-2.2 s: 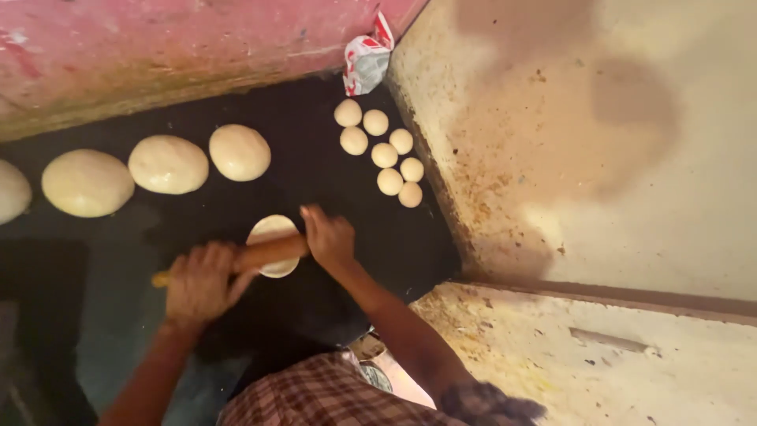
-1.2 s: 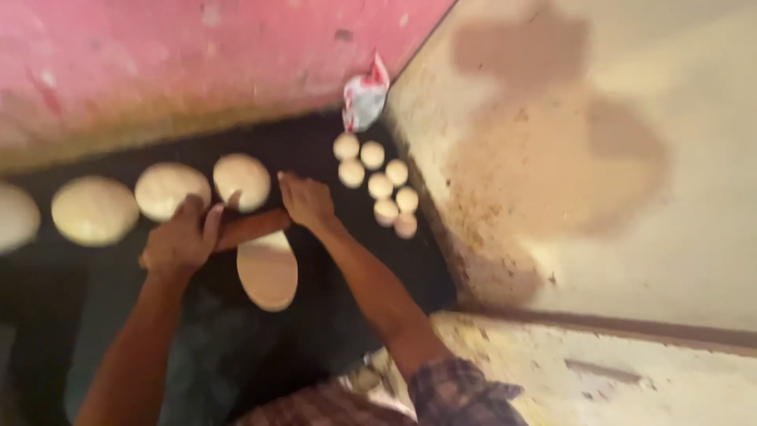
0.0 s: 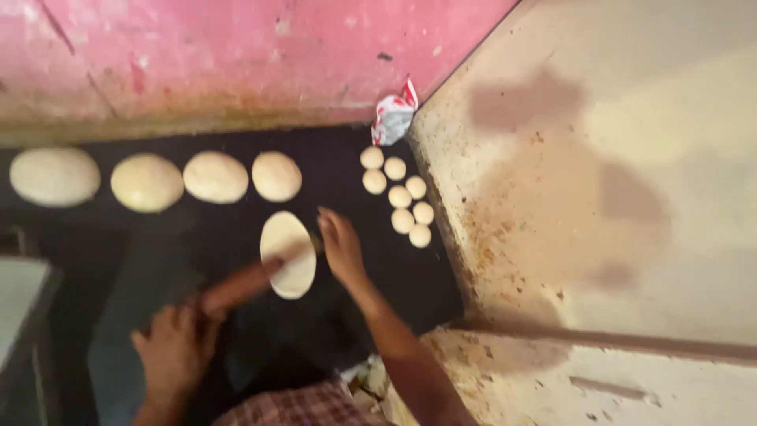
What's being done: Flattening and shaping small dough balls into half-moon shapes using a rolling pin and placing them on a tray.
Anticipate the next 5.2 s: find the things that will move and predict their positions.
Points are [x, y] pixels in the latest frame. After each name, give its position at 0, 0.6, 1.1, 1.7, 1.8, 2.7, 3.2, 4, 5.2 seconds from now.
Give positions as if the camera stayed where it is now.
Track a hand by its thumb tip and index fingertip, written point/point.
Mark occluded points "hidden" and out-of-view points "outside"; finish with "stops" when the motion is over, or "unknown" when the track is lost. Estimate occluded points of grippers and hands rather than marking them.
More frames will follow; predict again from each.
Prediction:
wooden rolling pin: [231, 291] [176, 294] [193, 295] [192, 302] [193, 302] [182, 304] [190, 289] [174, 276] [181, 261]
small dough piece: [287, 254] [270, 266] outside outside outside outside hidden hidden hidden
small dough piece: [374, 181] [374, 181] [374, 181] [374, 181] [374, 181] [374, 181] [374, 181] [314, 238] [287, 268]
left hand: [217, 320]/[199, 296] [166, 320]/[137, 300] [181, 320]/[164, 294] [183, 321]/[167, 300] [186, 319]/[172, 303] [173, 328]/[157, 301] [180, 308]/[150, 294] [167, 304]/[135, 303] [178, 286]/[144, 276]
right hand: [318, 229]/[318, 216] [245, 256]/[244, 249] outside outside outside [185, 261]/[179, 249] [411, 192]/[413, 190] [299, 238]/[299, 227] [249, 230]/[268, 179]

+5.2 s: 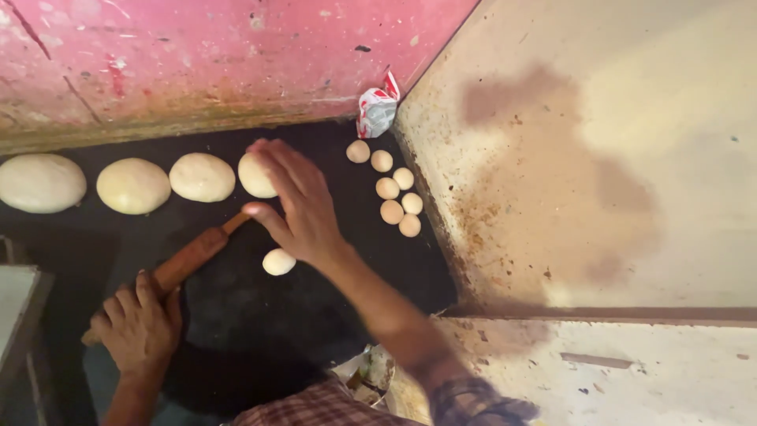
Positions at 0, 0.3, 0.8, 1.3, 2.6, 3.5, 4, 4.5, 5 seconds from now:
wooden rolling pin: [177, 267] [180, 274] [181, 269] [183, 278] [179, 272] [181, 277] [179, 268] [246, 264] [252, 288]
left hand: [176, 291]/[142, 284] [176, 291]/[140, 279] [179, 292]/[144, 277] [179, 294]/[147, 283] [177, 290]/[143, 280] [175, 293]/[140, 286] [180, 297]/[145, 285] [254, 267]/[229, 250] [260, 301]/[239, 275]
right hand: [237, 230]/[252, 180] [265, 242]/[270, 221] [271, 270]/[275, 255] [249, 265]/[259, 241] [300, 171]/[322, 150] [261, 210]/[263, 176] [250, 306]/[263, 260] [301, 219]/[305, 225] [312, 256]/[317, 263]

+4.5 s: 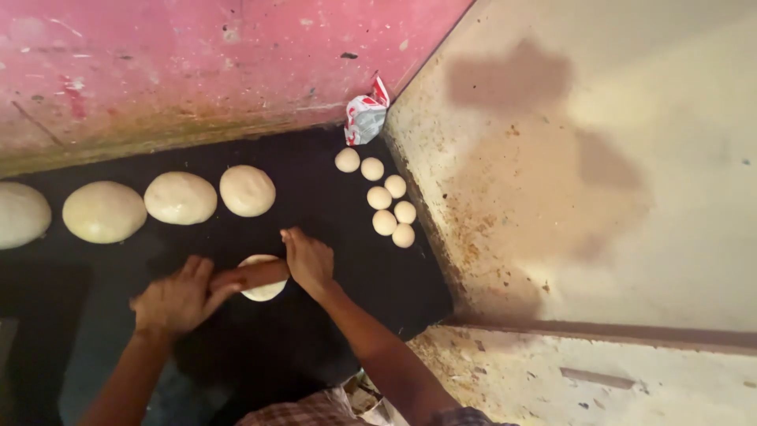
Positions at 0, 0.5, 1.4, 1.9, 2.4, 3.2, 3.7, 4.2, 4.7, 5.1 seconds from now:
wooden rolling pin: [227, 282] [234, 307] [233, 314] [220, 255] [141, 316] [165, 321] [171, 323] [172, 319] stops
small dough piece: [261, 277] [261, 277] [261, 277] [261, 277] [264, 258] [60, 315] outside outside outside outside
left hand: [235, 286]/[208, 268] [243, 320]/[220, 294] [234, 331]/[222, 305] [213, 249]/[188, 227] [150, 338]/[112, 340] [164, 344]/[132, 323] [175, 339]/[146, 318] [178, 334]/[149, 313] stops
right hand: [284, 231]/[289, 236] [297, 269]/[303, 276] [298, 287]/[306, 298] [277, 204]/[279, 205] [259, 229]/[267, 217] [3, 324]/[2, 310] outside outside outside outside

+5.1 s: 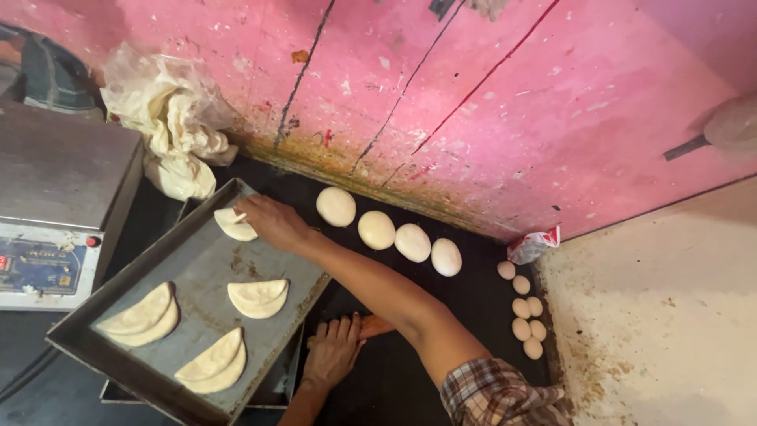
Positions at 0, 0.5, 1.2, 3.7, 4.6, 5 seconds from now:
wooden rolling pin: [368, 327] [366, 325] [366, 330] [309, 331] [353, 310] [351, 308]
small dough piece: [506, 270] [506, 270] [506, 270] [460, 355] [420, 331] [421, 339]
left hand: [363, 340]/[354, 312] [363, 339]/[354, 312] [363, 340]/[354, 313] [296, 342]/[287, 315] [346, 323]/[332, 299] [344, 325]/[330, 302]
right hand: [245, 219]/[239, 209] [277, 223]/[268, 214] [252, 217]/[245, 215] [455, 358]/[467, 346] [413, 320]/[415, 319] [416, 326]/[426, 317]

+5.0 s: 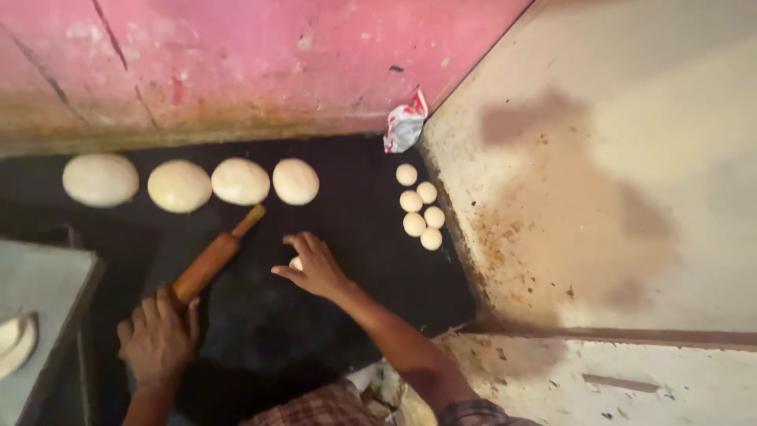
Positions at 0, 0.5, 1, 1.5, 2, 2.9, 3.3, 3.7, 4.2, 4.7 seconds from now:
small dough piece: [300, 266] [304, 258] [325, 249] [297, 251] [301, 253] stops
right hand: [276, 260]/[289, 244] [298, 221]/[306, 201] [298, 247]/[306, 243] [272, 265]/[284, 228] [301, 214]/[313, 180] [350, 171]/[380, 157] [349, 168]/[356, 155] [291, 291]/[291, 259] [329, 154]/[348, 131] [329, 143]/[344, 119]

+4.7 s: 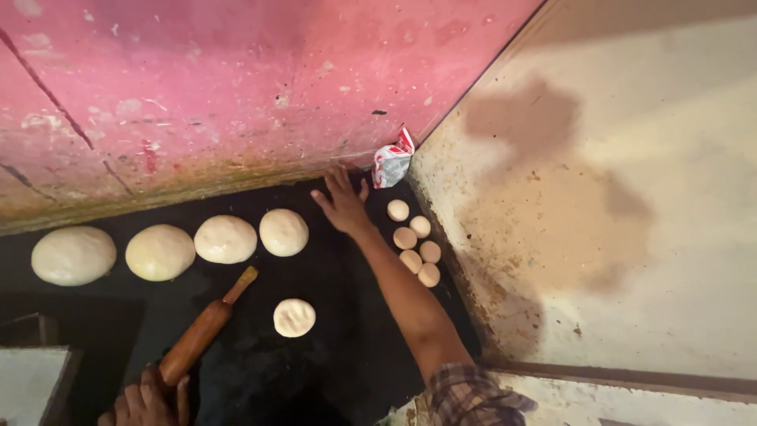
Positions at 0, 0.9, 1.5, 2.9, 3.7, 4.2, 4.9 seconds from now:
wooden rolling pin: [187, 351] [181, 343] [270, 314] [273, 359] [274, 359] [264, 327] [190, 368]
small dough piece: [293, 317] [291, 316] [297, 317] [297, 317] [297, 317] [297, 317] [301, 302]
left hand: [185, 376]/[149, 366] [174, 366]/[138, 363] [275, 324]/[251, 305] [264, 377]/[253, 351] [267, 382]/[252, 354] [261, 327]/[241, 314] [192, 397]/[159, 392]
right hand: [313, 195]/[327, 169] [261, 369]/[271, 321] [321, 275]/[320, 272] [332, 331]/[336, 335] [334, 332]/[339, 335] [320, 278]/[320, 271] [294, 284]/[300, 268]

